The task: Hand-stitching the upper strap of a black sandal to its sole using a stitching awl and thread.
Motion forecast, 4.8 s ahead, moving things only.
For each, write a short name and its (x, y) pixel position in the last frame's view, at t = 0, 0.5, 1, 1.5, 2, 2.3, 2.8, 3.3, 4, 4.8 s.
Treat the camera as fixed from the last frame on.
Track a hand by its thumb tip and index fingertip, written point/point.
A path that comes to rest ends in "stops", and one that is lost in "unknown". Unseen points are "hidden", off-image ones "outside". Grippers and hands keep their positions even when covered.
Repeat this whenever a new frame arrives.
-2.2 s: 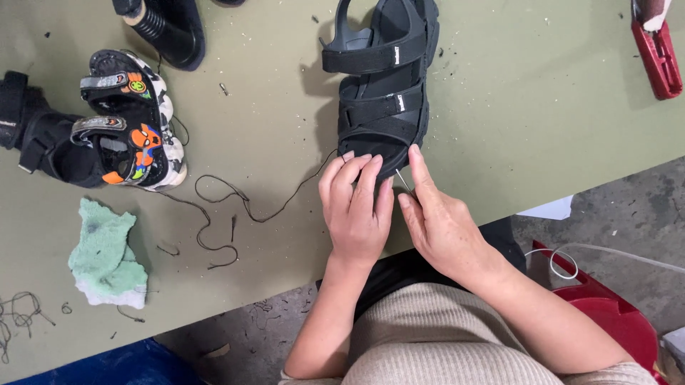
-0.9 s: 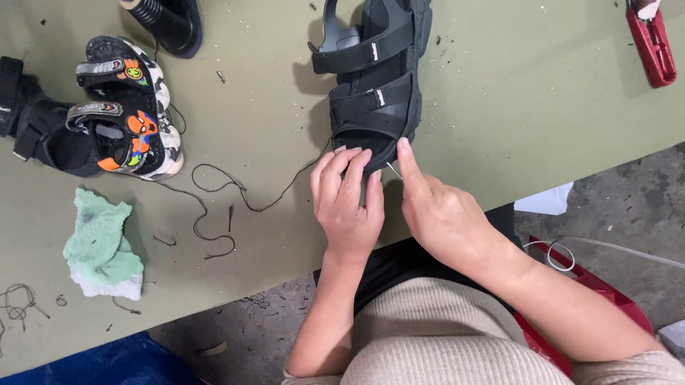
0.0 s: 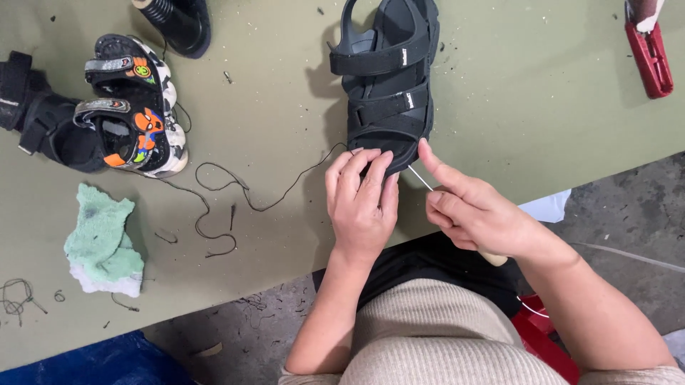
black strap sandal: (391, 83) (396, 58) (403, 61) (407, 69) (406, 74) (409, 86) (404, 82) (393, 65) (385, 54) (397, 66)
stitching awl with wooden handle: (455, 214) (421, 191) (440, 207) (464, 211) (431, 216) (430, 225) (434, 221) (428, 212) (425, 202) (426, 206)
left hand: (392, 167)/(388, 153) (381, 142)/(372, 123) (387, 144)/(382, 131) (393, 150)/(393, 137) (390, 157)/(388, 146) (395, 170)/(392, 156) (394, 170)/(387, 156) (383, 154)/(376, 138) (377, 141)/(372, 124) (385, 151)/(380, 134)
right hand: (439, 196)/(411, 147) (415, 175)/(418, 126) (425, 182)/(422, 114) (447, 185)/(425, 120) (426, 190)/(438, 133) (420, 197)/(396, 173) (414, 187)/(394, 156) (407, 169)/(380, 152) (407, 163)/(382, 137) (418, 185)/(388, 167)

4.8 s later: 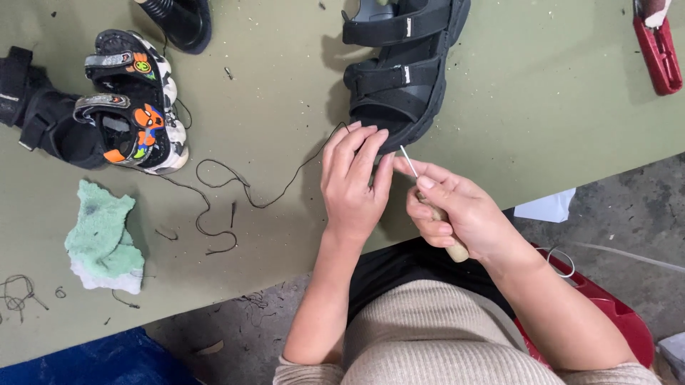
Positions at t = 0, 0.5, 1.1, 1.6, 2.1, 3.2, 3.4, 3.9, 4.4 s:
black strap sandal: (402, 60) (411, 60) (415, 62) (427, 62) (434, 61) (451, 54) (456, 55) (463, 52) (427, 55)
stitching awl with wooden handle: (431, 203) (427, 202) (425, 203) (433, 211) (440, 200) (441, 202) (446, 208) (443, 197) (445, 209)
left hand: (389, 147)/(385, 130) (387, 150)/(383, 134) (384, 146)/(381, 129) (390, 147)/(387, 131) (396, 146)/(394, 129) (406, 143)/(403, 123) (406, 141)/(405, 120) (409, 139)/(406, 119) (409, 151)/(404, 137)
right hand: (422, 182)/(392, 164) (409, 191)/(399, 175) (411, 193)/(392, 185) (432, 188)/(406, 189) (420, 191)/(431, 170) (433, 195)/(409, 186) (446, 190)/(418, 187) (432, 190)/(420, 175) (441, 195)/(432, 154)

